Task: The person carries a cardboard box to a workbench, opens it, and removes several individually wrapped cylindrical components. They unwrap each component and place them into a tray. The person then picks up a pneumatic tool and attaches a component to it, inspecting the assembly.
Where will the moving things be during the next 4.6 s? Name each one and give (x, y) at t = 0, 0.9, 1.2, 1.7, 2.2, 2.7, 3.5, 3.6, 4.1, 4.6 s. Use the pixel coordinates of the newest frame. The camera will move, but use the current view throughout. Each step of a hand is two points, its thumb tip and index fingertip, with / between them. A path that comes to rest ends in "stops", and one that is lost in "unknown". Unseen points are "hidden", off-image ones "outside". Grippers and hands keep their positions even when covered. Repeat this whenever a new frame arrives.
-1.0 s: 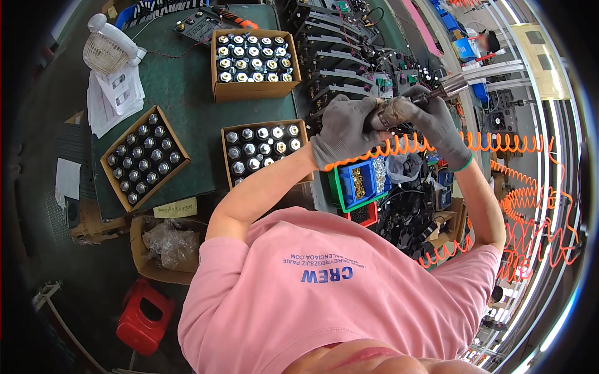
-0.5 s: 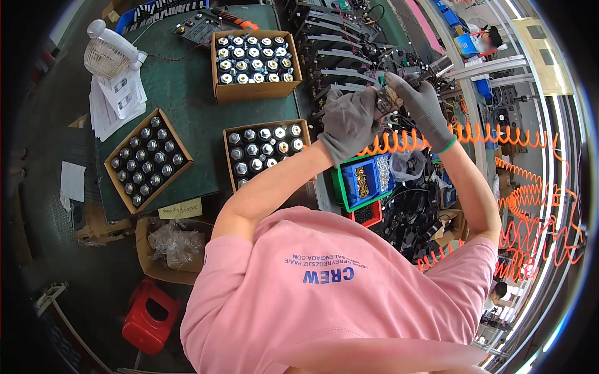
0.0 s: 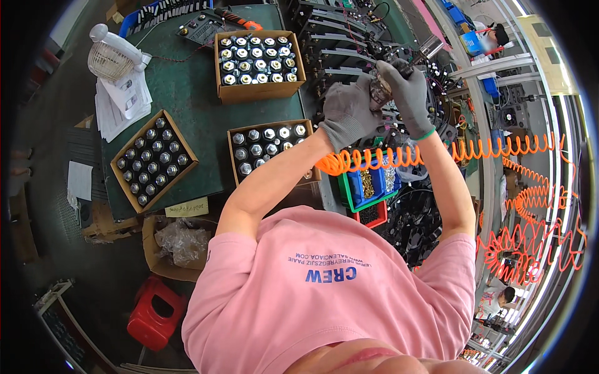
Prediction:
pneumatic wrench with chrome socket: (384, 90) (387, 93) (383, 95) (384, 105) (380, 119) (344, 104) (325, 120) (335, 127) (382, 220) (366, 304)
left hand: (374, 111)/(364, 91) (380, 118)/(374, 88) (380, 124)/(373, 90) (387, 140)/(381, 124) (376, 156)/(380, 131) (355, 135)/(355, 120) (336, 138)/(336, 126) (344, 146)/(344, 135) (382, 230)/(385, 219) (356, 322)/(363, 313)
right hand: (380, 63)/(383, 76) (383, 66)/(383, 73) (381, 65)/(374, 71) (380, 71)/(372, 89) (377, 91)/(373, 106) (349, 65)/(335, 72) (401, 154)/(389, 145) (405, 181)/(395, 171) (344, 269)/(358, 268) (337, 293)/(345, 287)

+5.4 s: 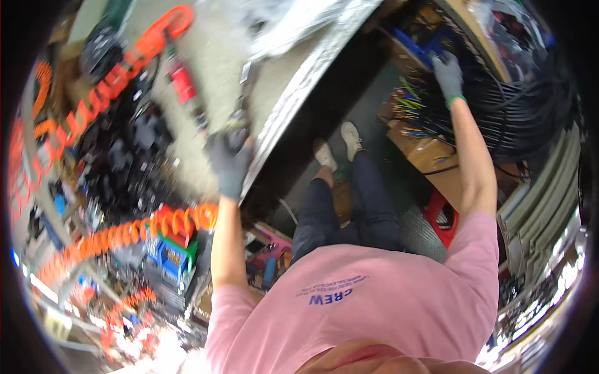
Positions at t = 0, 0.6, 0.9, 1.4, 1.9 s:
pneumatic wrench with chrome socket: (238, 126) (223, 149) (226, 154) (229, 146) (233, 138)
left hand: (250, 141)/(228, 136) (236, 155)/(202, 158) (233, 156)/(203, 162) (237, 152)/(210, 155) (238, 160)/(215, 161)
right hand: (434, 56)/(442, 53) (438, 21)/(446, 25) (437, 18)/(444, 22) (437, 15)/(443, 20) (418, 54)/(415, 54)

